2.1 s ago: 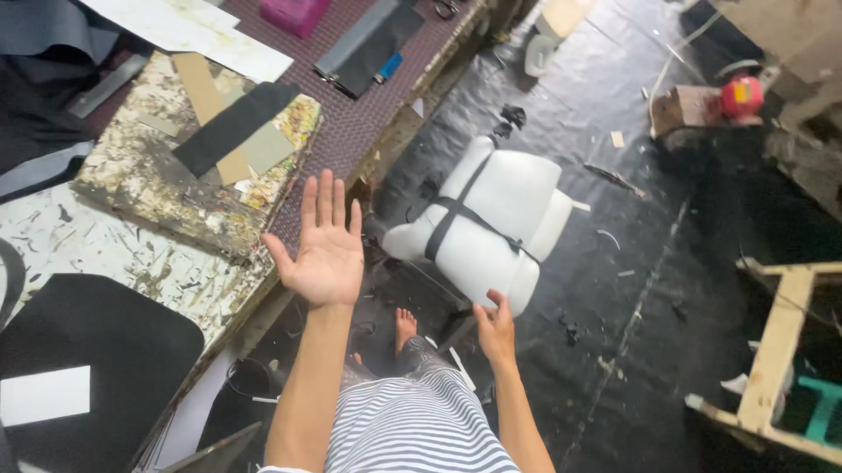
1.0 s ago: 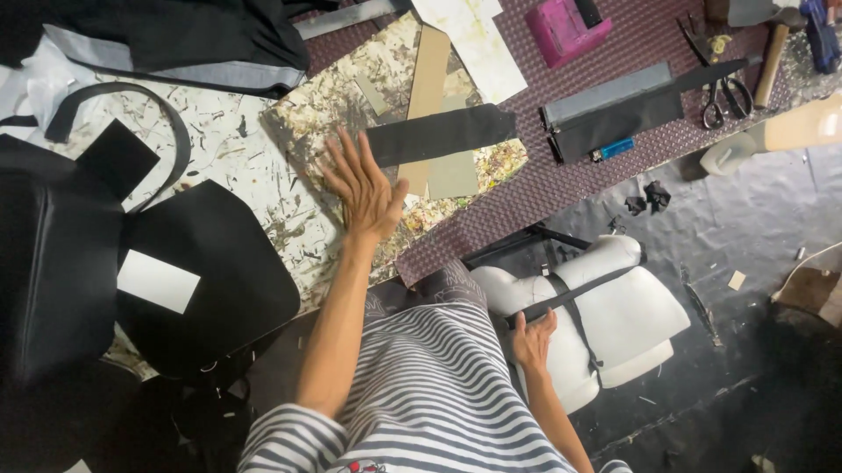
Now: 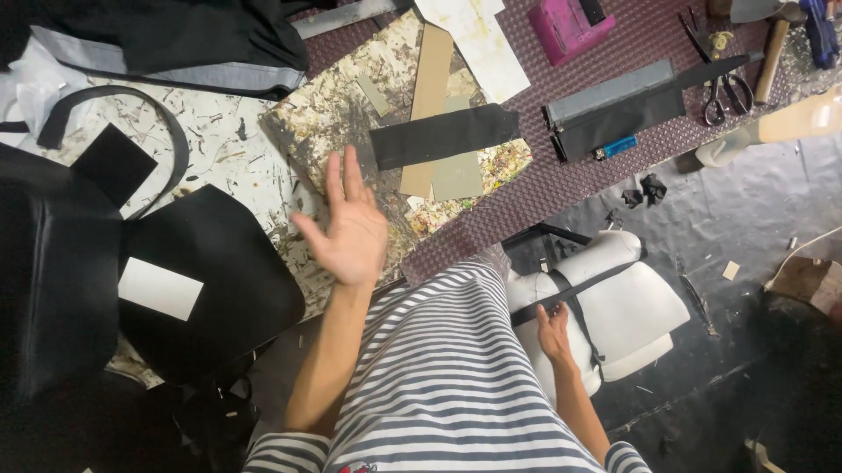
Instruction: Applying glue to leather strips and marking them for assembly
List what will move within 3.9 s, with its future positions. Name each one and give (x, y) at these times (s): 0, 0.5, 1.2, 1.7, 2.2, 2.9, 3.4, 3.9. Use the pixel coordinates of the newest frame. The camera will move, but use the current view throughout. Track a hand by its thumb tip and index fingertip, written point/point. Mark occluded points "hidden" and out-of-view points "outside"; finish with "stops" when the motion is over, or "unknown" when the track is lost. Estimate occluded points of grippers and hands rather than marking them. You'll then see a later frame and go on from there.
left hand: (287, 218)/(326, 150) (285, 209)/(329, 112) (207, 210)/(268, 96) (317, 189)/(339, 186) (482, 189)/(484, 171) (566, 125)/(565, 122) (609, 101)/(601, 91) (588, 86)/(574, 80)
right hand: (540, 303)/(561, 302) (405, 268)/(373, 144) (299, 74)/outside (586, 204)/(577, 200) (542, 321)/(572, 307) (641, 265)/(629, 265) outside outside

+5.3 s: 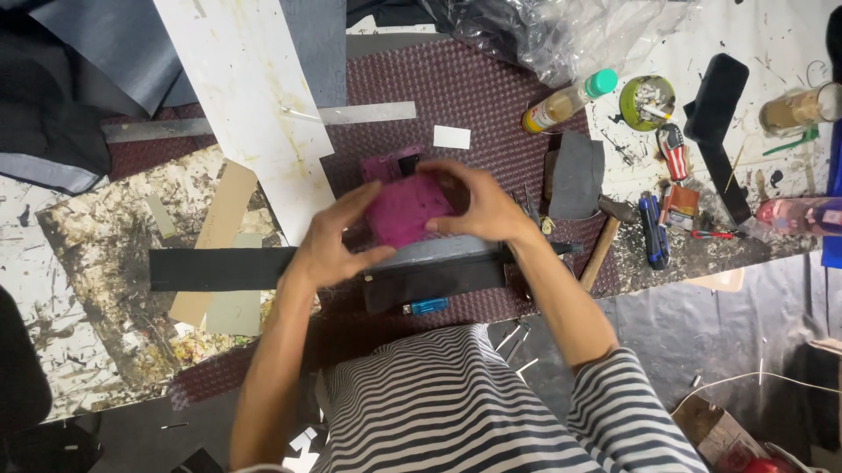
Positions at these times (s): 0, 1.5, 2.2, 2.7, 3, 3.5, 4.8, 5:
pink plastic lid: (408, 210) (389, 177) (398, 178) (399, 163) (412, 173) (500, 205) (821, 5) (811, 10)
pink plastic box with black insert: (389, 166) hidden hidden hidden (418, 197) (493, 231) (790, 18) (781, 23)
left hand: (393, 255)/(382, 183) (389, 214)/(377, 149) (409, 221)/(380, 136) (395, 214)/(393, 147) (403, 214)/(390, 146) (476, 239)/(479, 169) unknown
right hand: (425, 231)/(418, 165) (392, 209)/(389, 141) (406, 170)/(418, 127) (386, 173)/(401, 128) (450, 199)/(472, 184) (478, 213)/(479, 214) outside/(806, 29) (817, 1)/(799, 40)

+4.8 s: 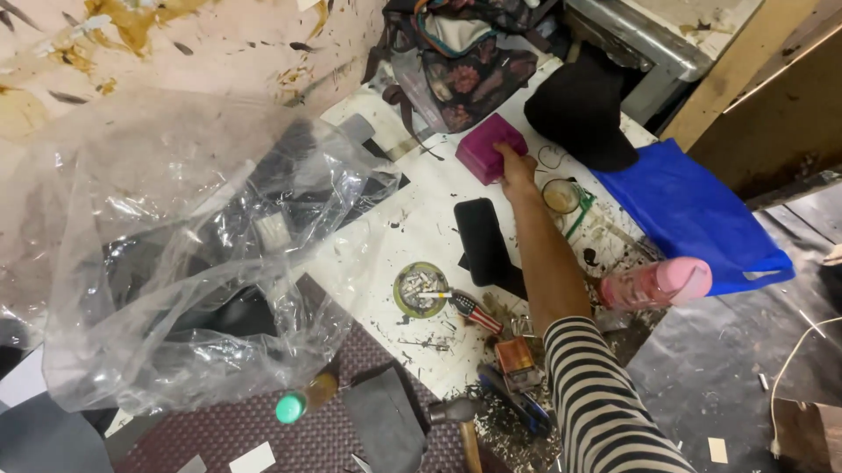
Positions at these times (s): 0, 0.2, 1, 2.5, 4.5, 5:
right hand: (489, 138)/(508, 148) (489, 140)/(512, 154) (466, 257)/(481, 234) outside unknown

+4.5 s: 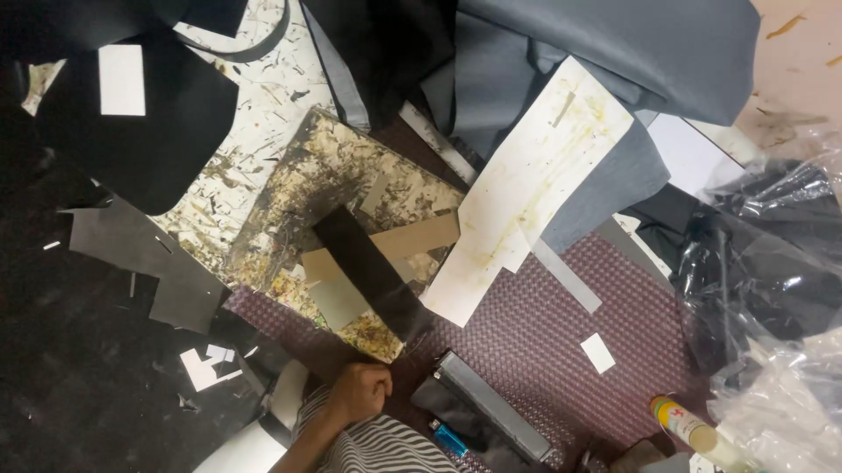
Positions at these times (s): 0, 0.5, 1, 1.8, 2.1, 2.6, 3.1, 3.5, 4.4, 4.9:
left hand: (378, 386)/(386, 396) (379, 385)/(385, 394) (477, 282)/(495, 241) (490, 257)/(510, 223) (489, 257)/(509, 224) (487, 256)/(506, 228) (430, 286)/(428, 283) (354, 295)/(377, 277) (329, 239)/(329, 222) (312, 265)/(305, 254)

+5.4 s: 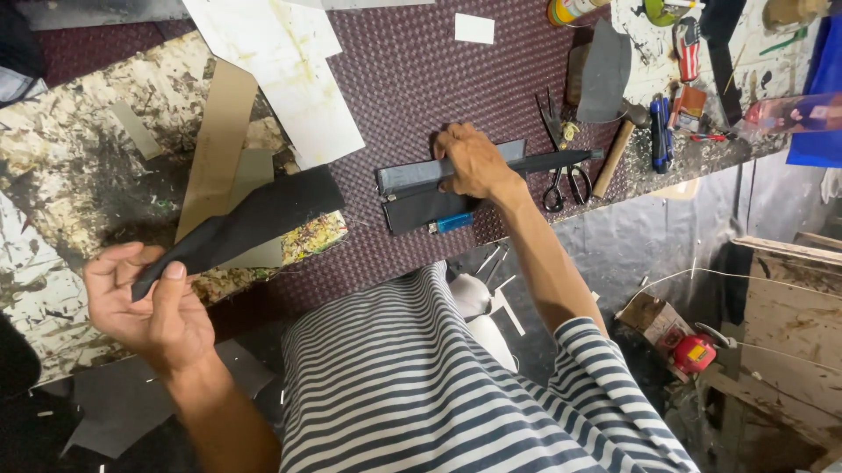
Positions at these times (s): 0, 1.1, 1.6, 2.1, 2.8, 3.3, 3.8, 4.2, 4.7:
long black fabric strip: (243, 226) (183, 244) (188, 249) stops
grey leather zipper panel: (445, 172) (427, 99) (437, 104) (434, 107) (437, 108) (436, 108) (454, 117) (458, 111) (458, 111)
short black fabric strip: (447, 205) (436, 135) (456, 130) (471, 128) (483, 129) (498, 148) (585, 137) (584, 151) (632, 94)
grey leather cover piece: (604, 72) (604, 72) (604, 72) (604, 72) (604, 72) (604, 72) (604, 72) (604, 72) (609, 52)
left hand: (175, 266)/(135, 252) (131, 256)/(69, 255) (374, 128)/(352, 102) (384, 162)/(364, 140) (389, 158)/(380, 148) (393, 171)/(389, 164) (427, 171)/(433, 166) (509, 214)/(511, 192) (590, 111)/(591, 36)
right hand: (443, 190)/(441, 159) (467, 88)/(476, 55) (500, 166)/(512, 155) (520, 132)/(527, 113) (513, 125)/(514, 117) (524, 154)/(527, 149) (566, 110)/(585, 83) (611, 126)/(614, 101) (622, 92)/(610, 89)

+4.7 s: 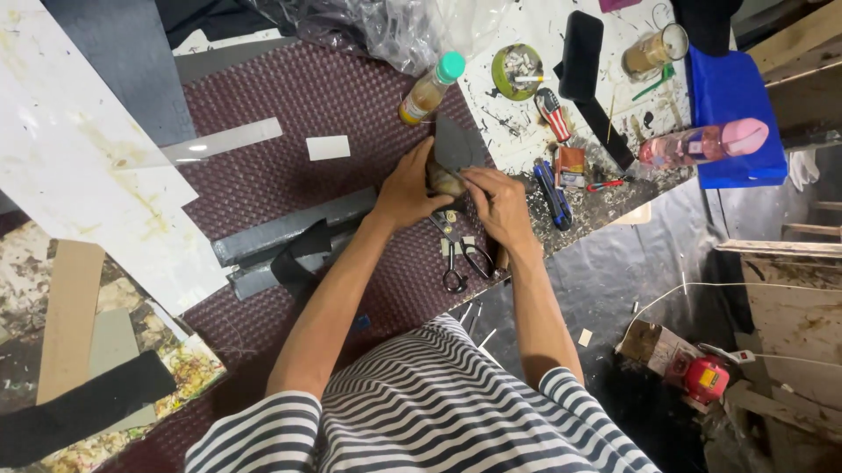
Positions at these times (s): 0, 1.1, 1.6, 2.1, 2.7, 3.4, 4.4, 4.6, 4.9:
small tub of amber glue: (443, 177) (264, 147) (264, 137) (272, 138) stops
grey leather cover piece: (454, 146) (562, 149) (476, 145) stops
black scissors: (458, 252) (458, 252) (454, 250) (459, 250) (482, 275) (517, 294) (425, 241) (418, 238) (424, 249)
small white card with black back: (328, 147) (328, 147) (328, 147) (352, 146) (373, 154) (391, 180) (389, 167) (386, 173) (380, 181)
left hand: (449, 202)/(430, 138) (305, 170)/(212, 123) (307, 169)/(275, 135) (344, 135)/(346, 140) (383, 150)/(380, 142) (385, 193)/(396, 182) (382, 181)/(360, 152) (378, 182)/(362, 153) (376, 175)/(385, 162)
right hand: (466, 184)/(458, 181) (572, 153)/(588, 144) (457, 268)/(471, 247) (463, 278)/(471, 257) (471, 296)/(475, 286) (513, 327)/(519, 315) (425, 271)/(401, 265) (416, 279)/(397, 270) (415, 290)/(416, 278)

